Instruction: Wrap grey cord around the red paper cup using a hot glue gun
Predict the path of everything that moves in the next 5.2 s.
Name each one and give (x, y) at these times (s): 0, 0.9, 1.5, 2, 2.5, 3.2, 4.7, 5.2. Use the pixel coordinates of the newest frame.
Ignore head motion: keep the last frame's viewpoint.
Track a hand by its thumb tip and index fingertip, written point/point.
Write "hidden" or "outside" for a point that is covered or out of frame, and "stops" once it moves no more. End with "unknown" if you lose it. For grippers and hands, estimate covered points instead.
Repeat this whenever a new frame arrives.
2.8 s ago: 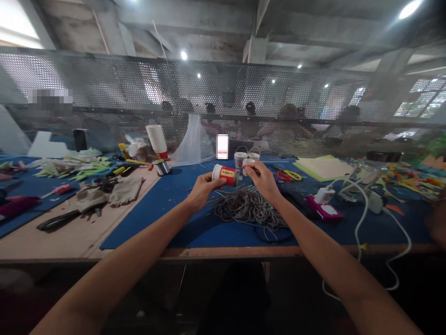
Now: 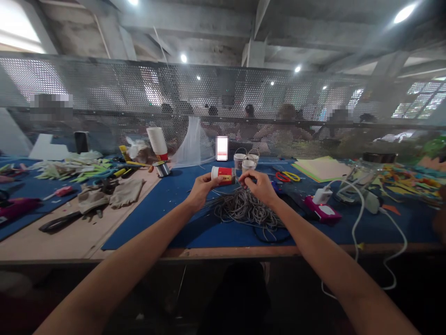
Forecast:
blue hot glue gun: (275, 186) (275, 186) (269, 179) (262, 156) (255, 164) (249, 174) stops
right hand: (246, 180)/(241, 182) (276, 183)/(282, 189) (272, 181)/(279, 190) (263, 162)/(264, 165) (251, 173)/(252, 174) (245, 181)/(249, 184) stops

